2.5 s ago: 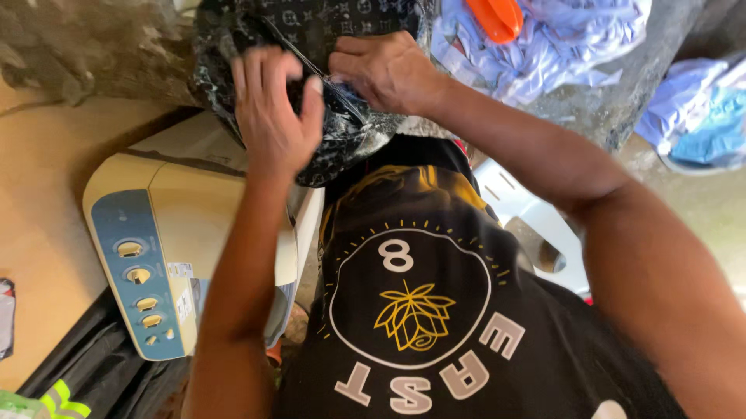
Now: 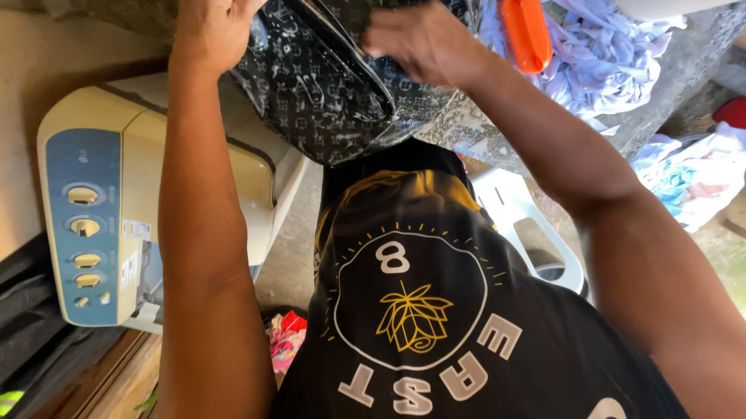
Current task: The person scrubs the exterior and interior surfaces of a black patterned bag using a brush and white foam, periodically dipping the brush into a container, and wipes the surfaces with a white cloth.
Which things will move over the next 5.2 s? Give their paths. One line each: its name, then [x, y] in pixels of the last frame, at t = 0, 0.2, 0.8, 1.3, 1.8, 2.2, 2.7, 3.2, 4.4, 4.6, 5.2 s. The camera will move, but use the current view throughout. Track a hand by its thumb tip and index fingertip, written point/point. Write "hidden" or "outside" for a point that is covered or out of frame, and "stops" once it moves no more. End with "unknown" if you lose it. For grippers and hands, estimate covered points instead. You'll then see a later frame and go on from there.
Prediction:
black patterned backpack: [344, 52] [353, 61] [363, 69] [360, 66] [354, 59] [369, 49] [365, 58] [351, 53] [339, 57] [344, 58] [370, 54]
right hand: [393, 41]/[381, 42] [396, 65]/[395, 63] [398, 78]/[396, 71] [426, 98]/[419, 93] [424, 137]/[420, 133] [411, 149]/[407, 145] [432, 140]/[434, 136] [414, 55]/[415, 40] [353, 31]/[354, 30] [380, 29]/[379, 28] [383, 88]/[406, 62]

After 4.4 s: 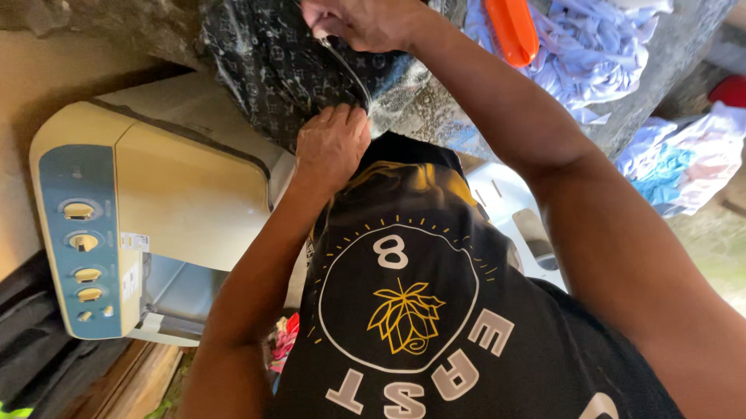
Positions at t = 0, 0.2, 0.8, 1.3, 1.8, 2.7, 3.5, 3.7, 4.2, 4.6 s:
black patterned backpack: [303, 52] [306, 53] [332, 48] [341, 55] [351, 72] [351, 76] [330, 50] [335, 54] [343, 64] [347, 68]
left hand: [370, 123]/[358, 120] [338, 67]/[321, 64] [333, 40]/[329, 39] [261, 0]/[245, 10] [265, 15]/[252, 22] [270, 17]/[255, 29] [245, 25]/[253, 10] [297, 33]/[279, 29] [297, 123]/[281, 110] [306, 120]/[287, 110]
right hand: [317, 25]/[318, 23] [344, 22]/[343, 21] [350, 83]/[370, 55] [360, 103]/[365, 98] [304, 63]/[323, 37] [278, 48]/[279, 20] [323, 29]/[315, 24] [317, 44]/[312, 35] [353, 104]/[352, 95] [351, 103]/[349, 93]

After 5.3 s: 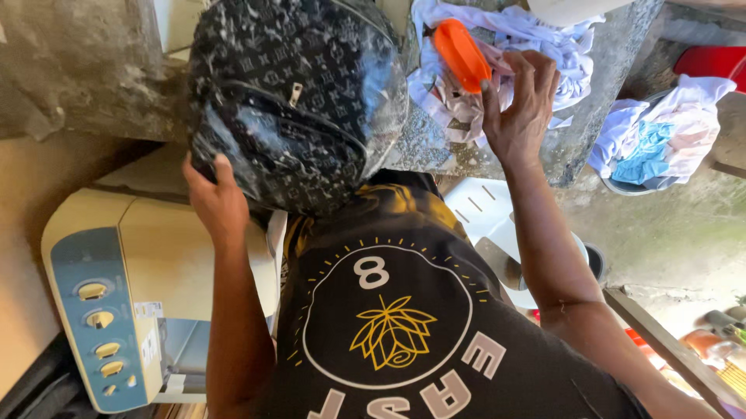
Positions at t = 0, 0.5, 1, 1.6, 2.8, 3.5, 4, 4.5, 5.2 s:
black patterned backpack: [297, 99] [263, 81] [271, 73] [283, 73] [310, 43] [287, 58] [283, 71] [292, 69] [285, 69]
orange scrub brush: [462, 55] [462, 55] [332, 104] [445, 37] [341, 85] outside [482, 23] [490, 9] [490, 9]
white cloth rag: [507, 70] [507, 70] [507, 70] [507, 70] [507, 70] [507, 70] [507, 70] [566, 49] [665, 150]
left hand: [222, 159]/[191, 152] [196, 147]/[145, 141] [222, 136]/[201, 147] [261, 154]/[198, 133] [306, 131]/[281, 142] [291, 193]/[289, 177] [286, 199]/[281, 184] [223, 155]/[199, 153] [227, 152]/[248, 133]
right hand: [487, 77]/[510, 55] [472, 70]/[495, 34] [332, 109]/[343, 77] [441, 32]/[464, 39] [355, 106]/[372, 83] outside [490, 28]/[512, 2] [595, 77]/[623, 45] [607, 84]/[630, 19]

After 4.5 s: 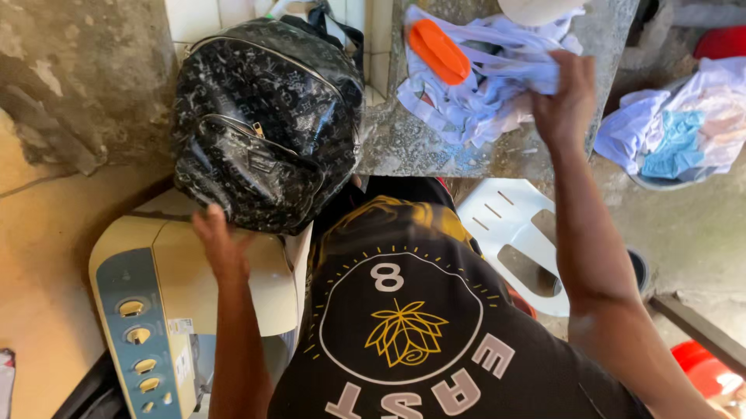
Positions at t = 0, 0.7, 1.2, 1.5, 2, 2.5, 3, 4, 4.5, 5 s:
black patterned backpack: [268, 126] [262, 126] [246, 138] [262, 138] [258, 132] [268, 139] [257, 137] [256, 142] [261, 134] [261, 127]
white cloth rag: [490, 79] [589, 145] [277, 119] [333, 144] [331, 135] [272, 151] [276, 123] [282, 107] [340, 125] [264, 134]
left hand: [213, 210]/[192, 211] [218, 206]/[236, 186] [213, 197]/[234, 182] [234, 202]/[241, 193] [230, 201]/[236, 190] [221, 200]/[236, 188] [218, 198]/[236, 190] [214, 197]/[213, 192] [219, 196]/[224, 189] [214, 197]/[222, 185]
right hand: [536, 95]/[552, 64] [525, 104]/[535, 48] [261, 156]/[244, 133] [330, 162]/[319, 143] [326, 177]/[327, 164] [272, 196]/[244, 193] [221, 123]/[187, 98] [231, 109]/[199, 98] [308, 124]/[296, 97] [273, 195]/[250, 180]

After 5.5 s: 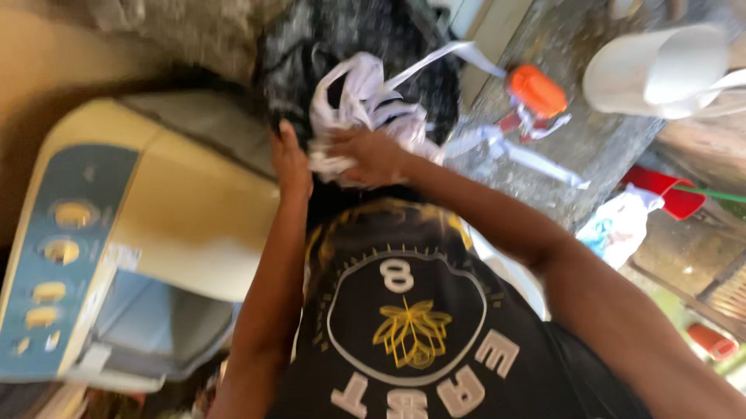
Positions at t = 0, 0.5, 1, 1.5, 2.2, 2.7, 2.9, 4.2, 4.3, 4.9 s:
black patterned backpack: [356, 76] [352, 84] [359, 81] [355, 66] [399, 74] [404, 69] [484, 52] outside outside outside
white cloth rag: [367, 116] [344, 67] [458, 105] [439, 85] [661, 190] [738, 225] outside [599, 137] [599, 130] [580, 114]
left hand: [284, 112]/[277, 103] [276, 115]/[273, 109] [295, 122]/[279, 108] [293, 112]/[277, 109] [396, 160]/[387, 112] [386, 167]/[383, 152] [419, 41]/[399, 38] outside outside outside
right hand: [348, 155]/[338, 128] [331, 86]/[311, 32] [447, 112]/[456, 71] [398, 55]/[404, 13] [666, 149]/[661, 103] outside [719, 189]/[698, 154] [574, 136]/[579, 109] [569, 135]/[574, 106] [550, 113]/[573, 77]

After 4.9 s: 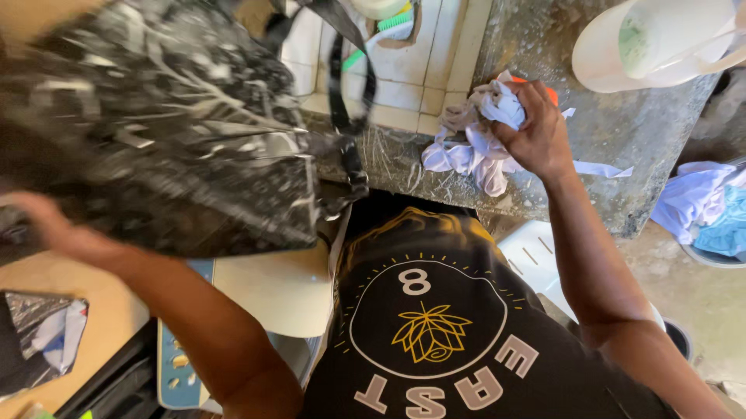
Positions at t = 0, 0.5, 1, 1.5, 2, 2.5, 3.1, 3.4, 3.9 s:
black patterned backpack: [169, 134] [247, 134] [246, 136] [242, 121] [272, 115] [281, 117] [276, 121] [256, 101] [235, 121]
orange scrub brush: [534, 92] [534, 92] [513, 106] [513, 89] outside [312, 39] [253, 108] [239, 100] [316, 143]
white cloth rag: [484, 128] [503, 82] outside stops
left hand: [76, 182]/[80, 160] [146, 164]/[151, 161] [154, 169]/[149, 159] [173, 158]/[163, 151] [205, 163]/[200, 144] [228, 151]/[226, 132] [203, 153]/[195, 141] [166, 141]/[165, 128] [118, 132]/[115, 120]
right hand: [494, 128]/[501, 93] [530, 60]/[542, 33] [490, 110]/[507, 81] [505, 102]/[513, 79] outside [292, 53]/[296, 30] [244, 126]/[260, 104] [266, 133]/[258, 114] [309, 166]/[318, 154]

